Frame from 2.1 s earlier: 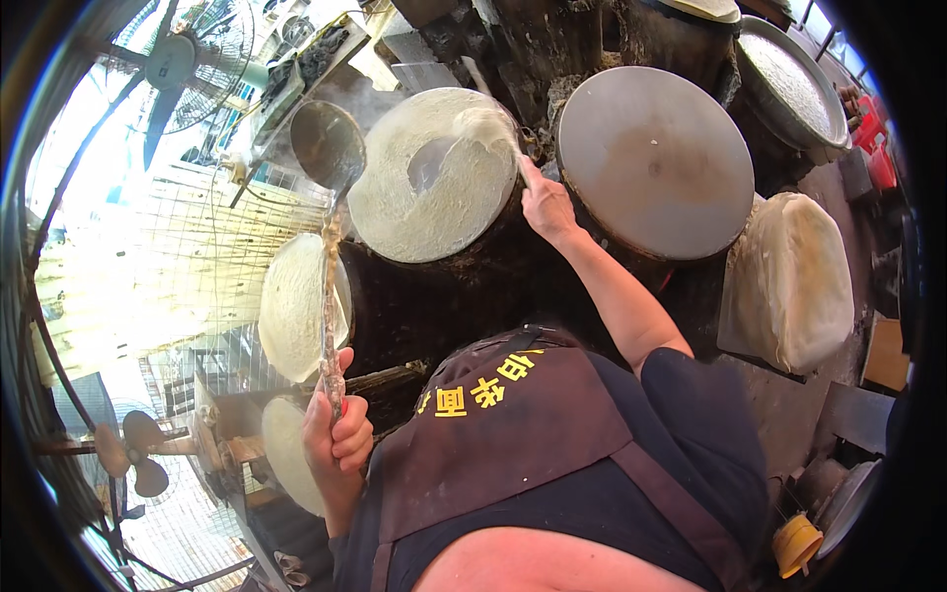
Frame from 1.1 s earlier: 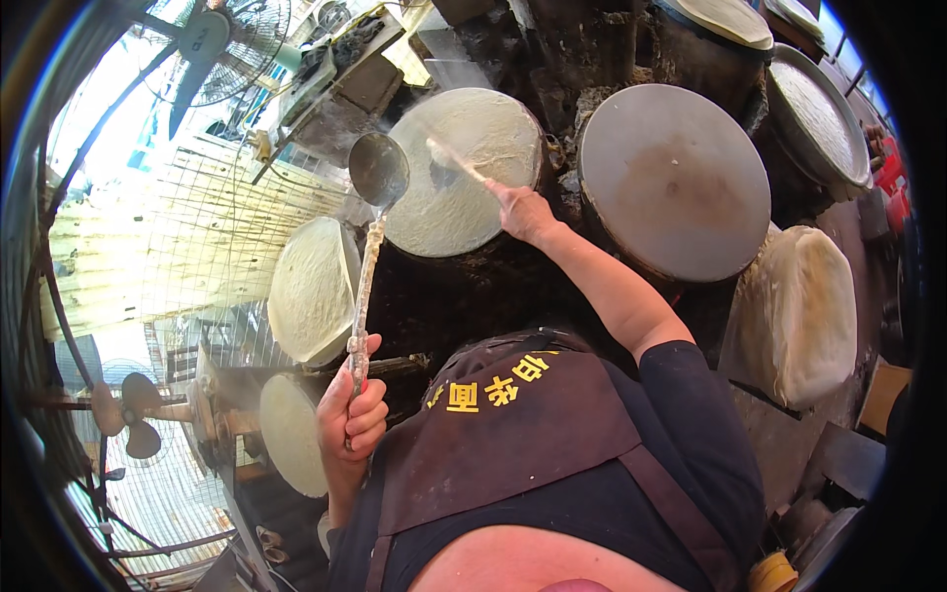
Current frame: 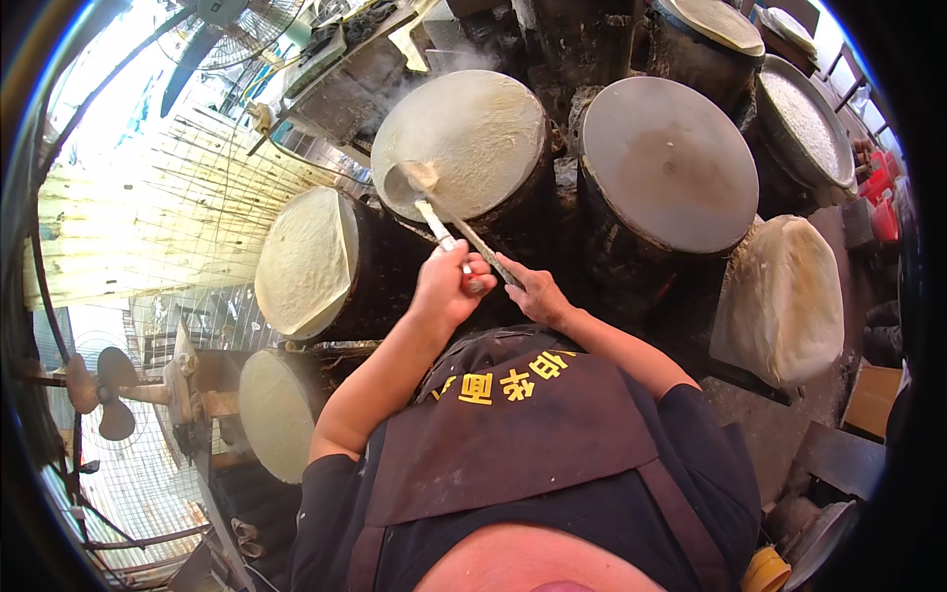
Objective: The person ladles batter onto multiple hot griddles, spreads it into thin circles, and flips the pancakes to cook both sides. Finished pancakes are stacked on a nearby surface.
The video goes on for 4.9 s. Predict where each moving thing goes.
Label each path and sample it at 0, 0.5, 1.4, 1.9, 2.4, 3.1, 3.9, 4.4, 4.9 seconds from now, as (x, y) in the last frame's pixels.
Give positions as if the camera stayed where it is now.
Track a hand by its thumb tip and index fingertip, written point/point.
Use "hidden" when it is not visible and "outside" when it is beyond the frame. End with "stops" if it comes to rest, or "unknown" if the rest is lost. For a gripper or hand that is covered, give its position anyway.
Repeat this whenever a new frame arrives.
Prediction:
long-handled metal ladle: (425, 210) (385, 255) (375, 290) (336, 346) (291, 375) (284, 431) (293, 413) (342, 398) (470, 396)
long flat batter spreader stick: (471, 237) (475, 234) (586, 247) (374, 327) (309, 465) (339, 507) (330, 499) (333, 494) (422, 520)
large thin cooked pancake: (303, 262) (303, 262) (303, 262) (303, 262) (303, 262) (275, 264) (396, 327) (590, 371) (784, 269)
left hand: (462, 240)/(461, 246) (342, 348)/(365, 322) (339, 379)/(351, 353) (338, 410)/(349, 382) (310, 441)/(315, 418) (324, 499)/(321, 478) (313, 485)/(337, 501) (321, 479)/(347, 472) (408, 506)/(443, 488)
right hand: (510, 285)/(500, 252) (530, 286)/(513, 261) (619, 341)/(620, 303) (422, 353)/(386, 330) (328, 359)/(302, 334) (252, 258)/(262, 262) (442, 346)/(433, 348) (620, 350)/(611, 348) (842, 340)/(844, 331)

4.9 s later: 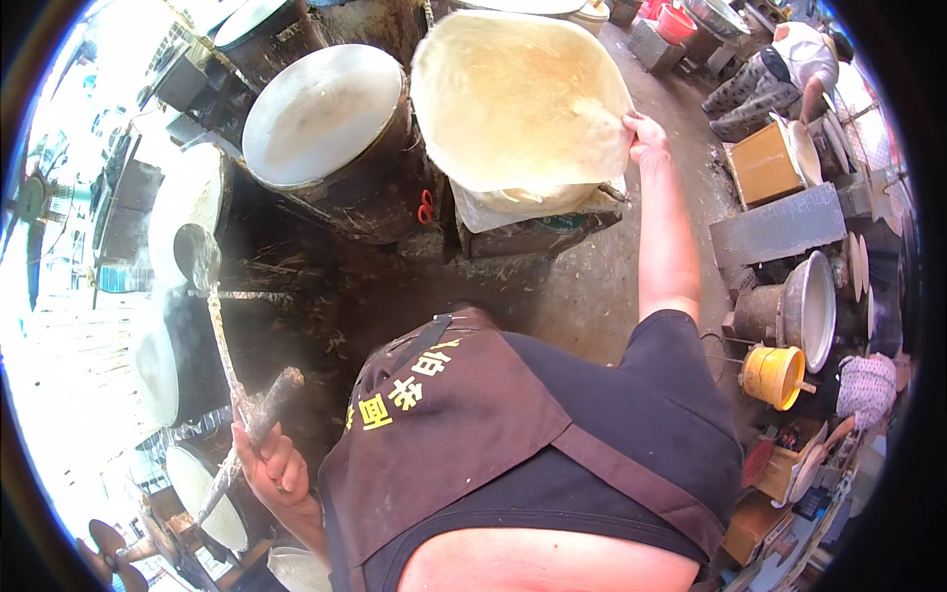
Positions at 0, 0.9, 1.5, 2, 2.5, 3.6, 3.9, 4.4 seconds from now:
long-handled metal ladle: (218, 323) (290, 421) (499, 520) (500, 492) (504, 486) (414, 548) (276, 492) (152, 333)
long flat batter spreader stick: (249, 441) (351, 514) (357, 499) (386, 496) (451, 461) (384, 503) (277, 411) (180, 291)
large thin cooked pancake: (518, 107) (498, 112) stops
left hand: (231, 430)/(246, 406) (345, 470)/(336, 444) (524, 494)/(512, 510) (553, 484)/(531, 497) (541, 475)/(529, 473) (474, 541)/(456, 541) (328, 521)/(312, 507) (175, 351)/(179, 349)
right hand: (620, 114)/(619, 107) (382, 419)/(331, 427) (400, 451)/(384, 457) (420, 450)/(399, 459) (444, 409)/(432, 426) (399, 432)/(383, 453) (333, 356)/(308, 365) (223, 282)/(200, 278)

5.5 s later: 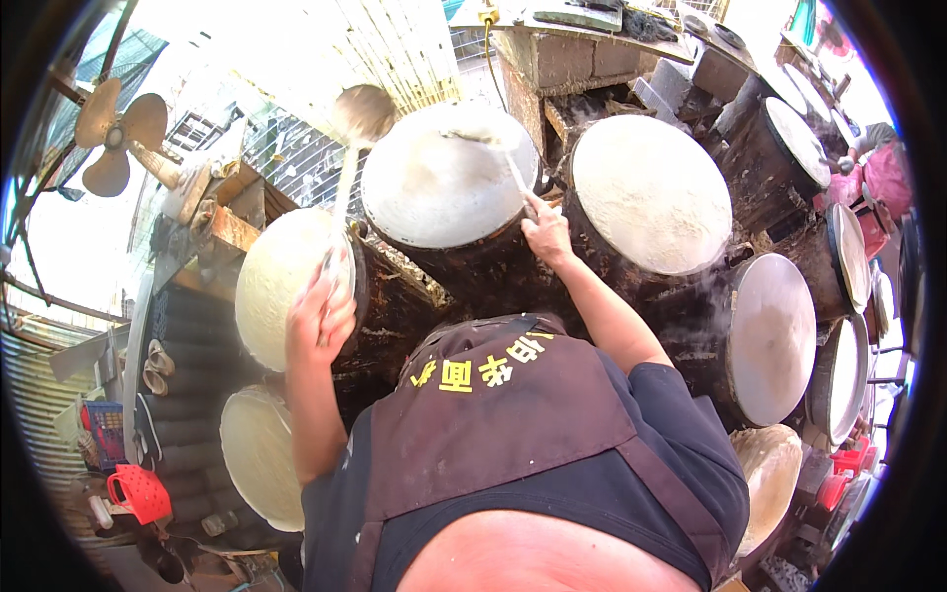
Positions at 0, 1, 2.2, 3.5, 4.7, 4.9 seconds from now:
long-handled metal ladle: (346, 181) (280, 191) (340, 144) (338, 185) (332, 193) (324, 216)
long flat batter spreader stick: (516, 178) (484, 152) (474, 114) (434, 147) (404, 237) (429, 238)
left hand: (327, 274)/(342, 251) (267, 336)/(291, 302) (349, 286)/(360, 256) (354, 305)/(355, 285) (325, 310)/(339, 276) (311, 321)/(330, 286)
right hand: (523, 221)/(523, 191) (501, 183)/(494, 160) (507, 152)/(490, 136) (493, 151)/(474, 147) (450, 282)/(439, 256) (472, 293)/(464, 270)

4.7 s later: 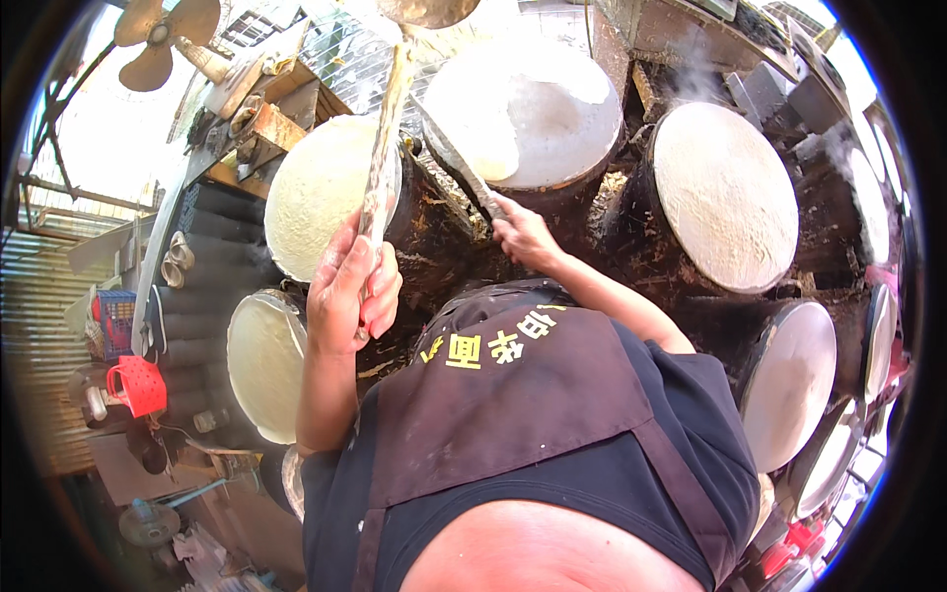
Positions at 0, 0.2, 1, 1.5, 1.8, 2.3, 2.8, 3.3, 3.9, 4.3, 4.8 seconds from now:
long-handled metal ladle: (394, 104) (380, 128) (418, 115) (471, 85) (484, 85) (501, 106) (494, 128) (458, 170) (462, 182) (459, 112) (494, 163)
long flat batter spreader stick: (462, 166) (488, 172) (567, 169) (576, 136) (569, 135) (588, 128) (613, 117) (575, 128) (555, 120) (563, 154) (519, 181)
left hand: (361, 236)/(384, 198) (343, 244)/(372, 207) (377, 192)/(415, 176) (420, 161)/(451, 148) (436, 159)/(466, 150) (455, 171)/(479, 166) (458, 173)/(479, 171) (414, 233)/(437, 227) (417, 254)/(436, 241) (449, 158)/(448, 149) (523, 195)/(521, 204)
right hand: (501, 224)/(495, 194) (520, 240)/(518, 214) (599, 247)/(598, 218) (615, 202)/(612, 178) (611, 194)/(608, 167) (595, 196)/(604, 164) (607, 158)/(607, 129) (585, 174)/(582, 145) (604, 164)/(585, 138) (586, 228)/(590, 194) (541, 254)/(540, 219)

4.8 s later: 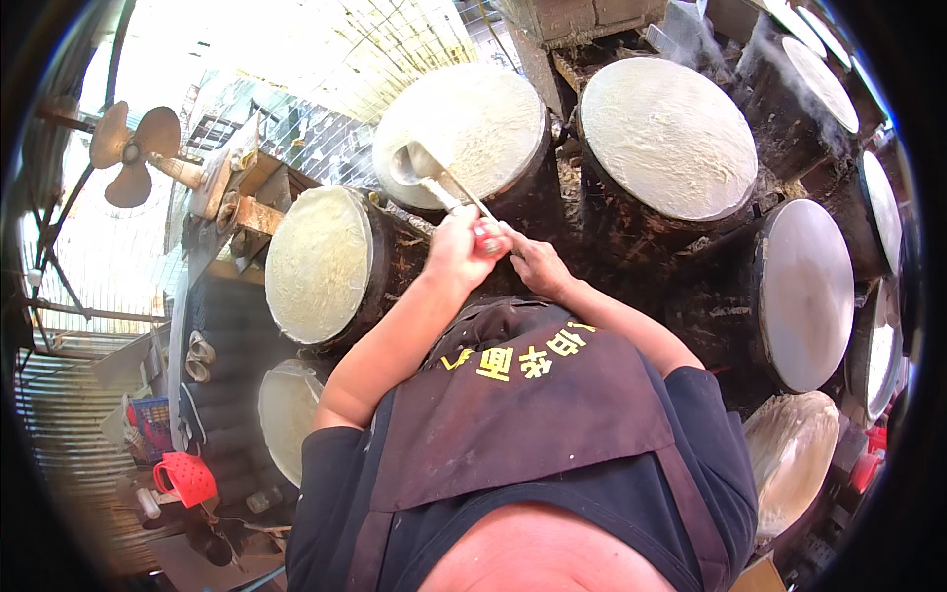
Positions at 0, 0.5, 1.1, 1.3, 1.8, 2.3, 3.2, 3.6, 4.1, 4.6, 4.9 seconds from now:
long-handled metal ladle: (434, 186) (344, 189) (518, 210) (645, 246) (839, 360) (846, 313) (843, 193) (832, 195) (825, 191) (805, 174) (811, 179)
long flat batter spreader stick: (471, 197) (447, 216) (568, 273) (691, 290) (805, 394) (805, 382) (818, 352) (827, 328) (826, 304) (823, 277) (829, 294)
left hand: (469, 206)/(468, 214) (314, 271)/(337, 265) (467, 266)/(487, 249) (579, 298)/(597, 272) (806, 377)/(809, 364) (804, 295)/(827, 293) (748, 242)/(763, 244) (721, 254)/(735, 249) (707, 249)/(726, 246) (681, 241)/(707, 239) (696, 265)/(717, 255)
right hand: (513, 256)/(501, 224) (522, 261)/(499, 239) (599, 358)/(602, 325) (658, 399)/(679, 365) (744, 455)/(772, 445) (748, 428)/(771, 421) (780, 379)/(799, 372) (791, 358)/(806, 348) (792, 344)/(808, 329) (793, 327)/(809, 310) (800, 343)/(815, 322)

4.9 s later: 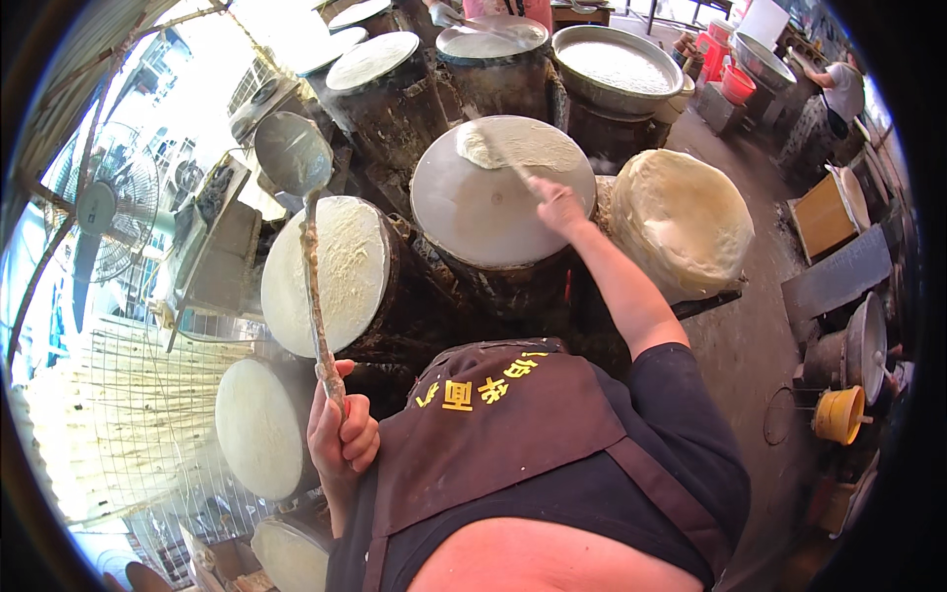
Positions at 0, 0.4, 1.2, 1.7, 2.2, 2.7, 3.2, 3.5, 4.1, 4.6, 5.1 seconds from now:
long-handled metal ladle: (309, 237) (329, 209) (340, 213) (326, 231) (346, 224) (392, 204) (346, 236) (328, 267) (386, 271) (446, 229) (482, 191)
long flat batter spreader stick: (507, 157) (526, 152) (505, 146) (484, 177) (494, 203) (531, 224) (453, 249) (490, 259) (509, 274) (535, 263) (558, 228)
left hand: (322, 399)/(340, 361) (350, 387)/(367, 347) (367, 390)/(384, 350) (363, 405)/(378, 366) (384, 397)/(401, 359) (403, 363)/(424, 334) (341, 404)/(370, 363) (320, 429)/(345, 383) (354, 414)/(380, 371) (411, 392)/(431, 349) (450, 365)/(464, 321)
right hand: (543, 206)/(530, 181) (558, 192)/(543, 168) (563, 183)/(542, 162) (565, 188)/(544, 176) (579, 191)/(558, 185) (618, 208)/(600, 204) (492, 301)/(484, 276) (520, 319)/(515, 297) (551, 331)/(546, 307) (586, 311)/(581, 287) (605, 276)/(600, 254)

